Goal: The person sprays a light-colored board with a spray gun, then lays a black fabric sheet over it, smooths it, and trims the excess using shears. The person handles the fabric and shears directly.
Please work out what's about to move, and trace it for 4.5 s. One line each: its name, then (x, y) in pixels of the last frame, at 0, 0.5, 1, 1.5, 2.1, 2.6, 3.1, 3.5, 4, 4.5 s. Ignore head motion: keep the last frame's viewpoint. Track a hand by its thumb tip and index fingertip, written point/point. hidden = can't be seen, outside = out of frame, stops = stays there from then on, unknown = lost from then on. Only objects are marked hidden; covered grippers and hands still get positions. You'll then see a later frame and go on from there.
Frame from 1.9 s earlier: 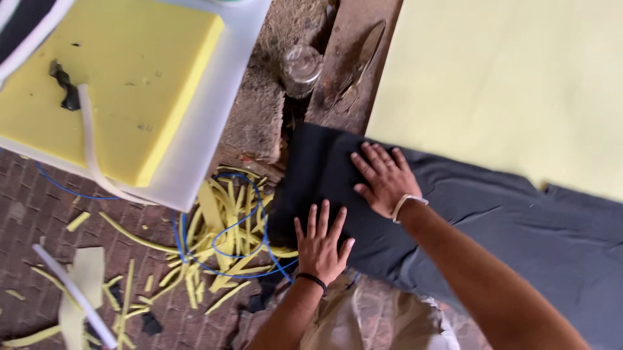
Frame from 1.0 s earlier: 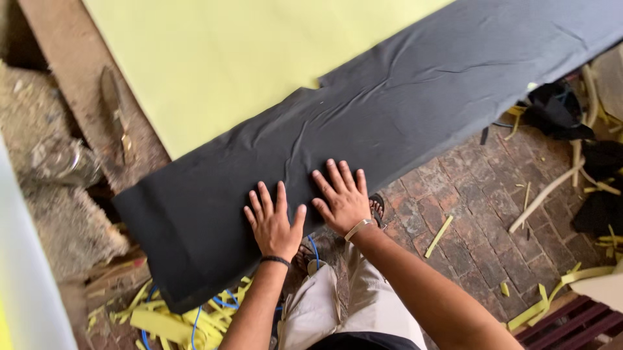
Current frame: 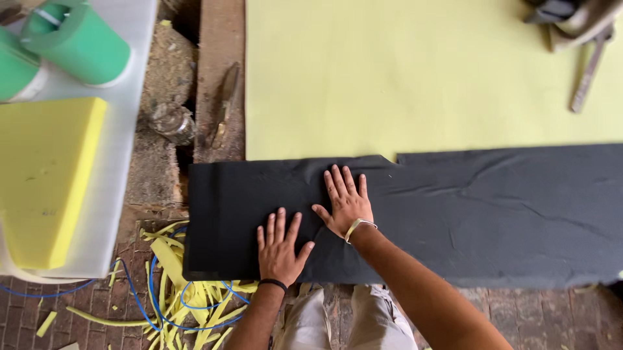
large metal shears: (224, 109) (224, 109) (226, 121) (402, 312) outside outside outside outside outside outside
left hand: (309, 240)/(297, 212) (249, 178)/(233, 154) (246, 135)/(246, 130) (398, 306)/(391, 294) outside (593, 263)/(565, 259) (610, 242)/(606, 251) (606, 249)/(599, 248) (614, 245)/(611, 248) outside/(620, 271)
right hand: (314, 206)/(329, 170) (270, 213)/(281, 180) (286, 252)/(293, 227) (378, 320)/(373, 304) outside outside outside outside outside outside

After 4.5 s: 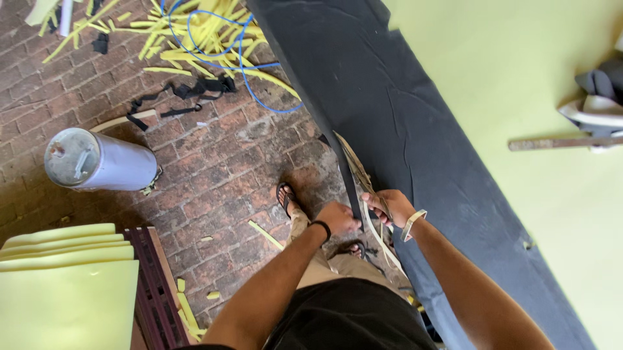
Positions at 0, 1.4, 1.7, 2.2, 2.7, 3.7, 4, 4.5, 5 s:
large metal shears: (364, 180) (303, 66) (285, 31) outside outside outside outside outside outside
black fabric strip with a wide end: (349, 185) (286, 59) (275, 60) (201, 15) (154, 25) hidden hidden hidden hidden
left hand: (359, 226)/(350, 230) (287, 80)/(286, 80) (266, 93)/(266, 93) (154, 97)/(154, 94) (57, 40)/(58, 37) outside outside outside outside
right hand: (363, 196)/(374, 211) (305, 90)/(313, 107) (287, 53)/(297, 72) outside outside outside outside outside outside

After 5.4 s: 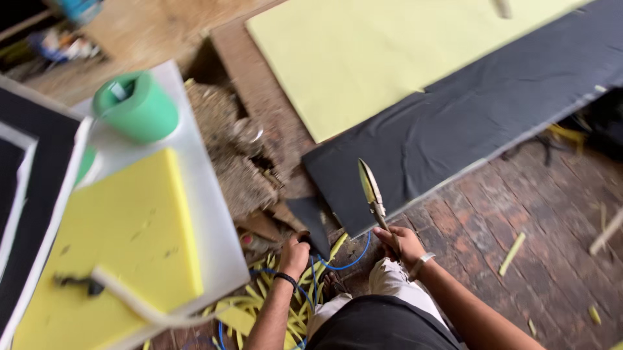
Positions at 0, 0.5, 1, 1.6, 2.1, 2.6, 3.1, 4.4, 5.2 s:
large metal shears: (377, 209) (495, 226) outside (604, 173) (587, 160) outside outside outside outside
small rectangular black fabric piece: (311, 222) (457, 260) (546, 223) (465, 204) stops
left hand: (308, 244)/(310, 234) (464, 252)/(476, 238) (477, 186)/(469, 188) (422, 173)/(413, 174) (368, 213)/(360, 211) (435, 142)/(411, 131) (602, 90)/(589, 65) outside outside
right hand: (375, 229)/(382, 241) (478, 251)/(474, 257) (597, 219)/(591, 230) (585, 188)/(580, 198) (575, 178)/(571, 188) outside outside outside outside

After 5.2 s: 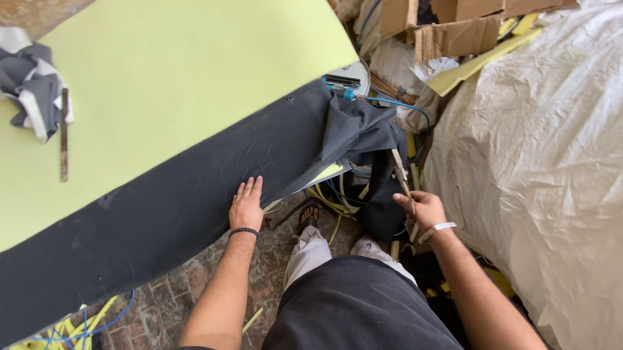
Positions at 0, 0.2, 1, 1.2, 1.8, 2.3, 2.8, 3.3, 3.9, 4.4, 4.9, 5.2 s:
large metal shears: (401, 175) (407, 168) (504, 148) (457, 190) (427, 229) (380, 202) (350, 167) (329, 142) (391, 128) (410, 146) (396, 151) (379, 157)
large crumpled black fabric offcut: (375, 136) (378, 131) (463, 102) (445, 126) (369, 175) (385, 182) (362, 148) (387, 144) (379, 179) stops
left hand: (255, 202)/(259, 177) (254, 198)/(258, 176) (297, 201)/(285, 171) (340, 189)/(345, 163) (367, 150)/(367, 142) (382, 157)/(381, 158) (391, 160)/(394, 158) (402, 148)/(403, 132) (306, 174)/(310, 179) (353, 174)/(353, 178) (360, 174)/(362, 179) (364, 175)/(365, 179)
right hand: (395, 196)/(399, 203) (401, 190)/(407, 195) (494, 158)/(493, 175) (451, 204)/(456, 219) (427, 261)/(445, 255) (374, 224)/(390, 228) (355, 191)/(361, 193) (338, 163)/(351, 168) (405, 145)/(415, 150) (437, 146)/(442, 142) (421, 153)/(423, 148) (401, 160)/(409, 153)

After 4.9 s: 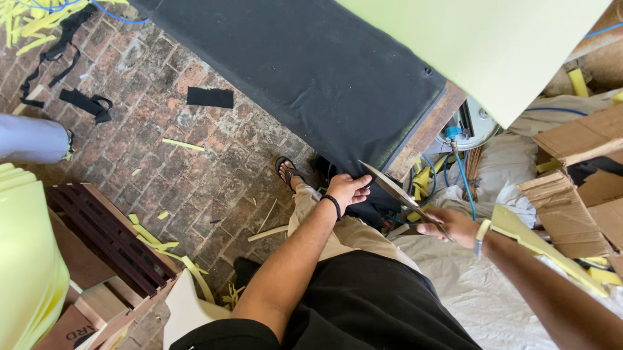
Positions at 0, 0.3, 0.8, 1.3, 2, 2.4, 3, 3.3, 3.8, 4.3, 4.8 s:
large metal shears: (409, 202) (393, 189) (319, 125) (266, 84) (219, 47) outside outside outside outside outside outside
long board covered in black fabric: (273, 53) (273, 53) (273, 53) (273, 53) (273, 53) (273, 53) (273, 53) (273, 53) (273, 53) outside outside
long narrow black fabric strip: hidden (358, 173) (329, 151) (290, 118) (241, 76) (229, 70) (196, 60) (109, 89) (72, 73) (61, 77) (64, 60)
left hand: (369, 178)/(365, 182) (370, 181)/(366, 185) (360, 182)/(355, 183) (304, 139)/(294, 136) (253, 85)/(253, 88) (255, 104)/(247, 107) (199, 102)/(199, 106) (108, 94)/(109, 101) (47, 76)/(45, 78) (34, 72)/(41, 93) (32, 15)/(42, 18)
right hand: (418, 228)/(424, 227) (401, 211)/(412, 216) (330, 142)/(344, 151) (283, 106)/(297, 114) (241, 71)/(255, 81) (180, 22)/(199, 32) outside outside outside outside outside

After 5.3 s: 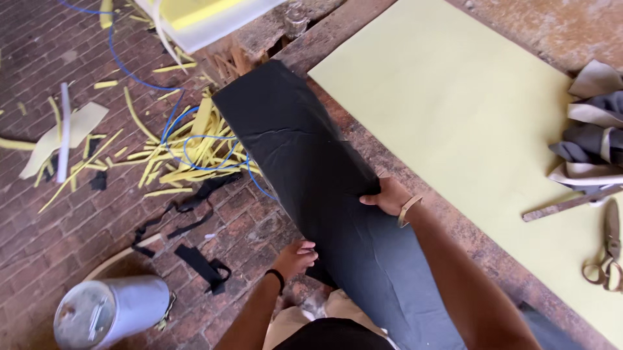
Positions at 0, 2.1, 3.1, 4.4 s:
large metal shears: (611, 253) (611, 253) (611, 253) outside
long board covered in black fabric: (370, 248) outside (460, 238) (542, 264)
left hand: (314, 253)/(313, 244) (379, 157)/(364, 142) (332, 146)/(325, 132) (498, 297)/(506, 279)
right hand: (363, 198)/(371, 192) outside outside outside

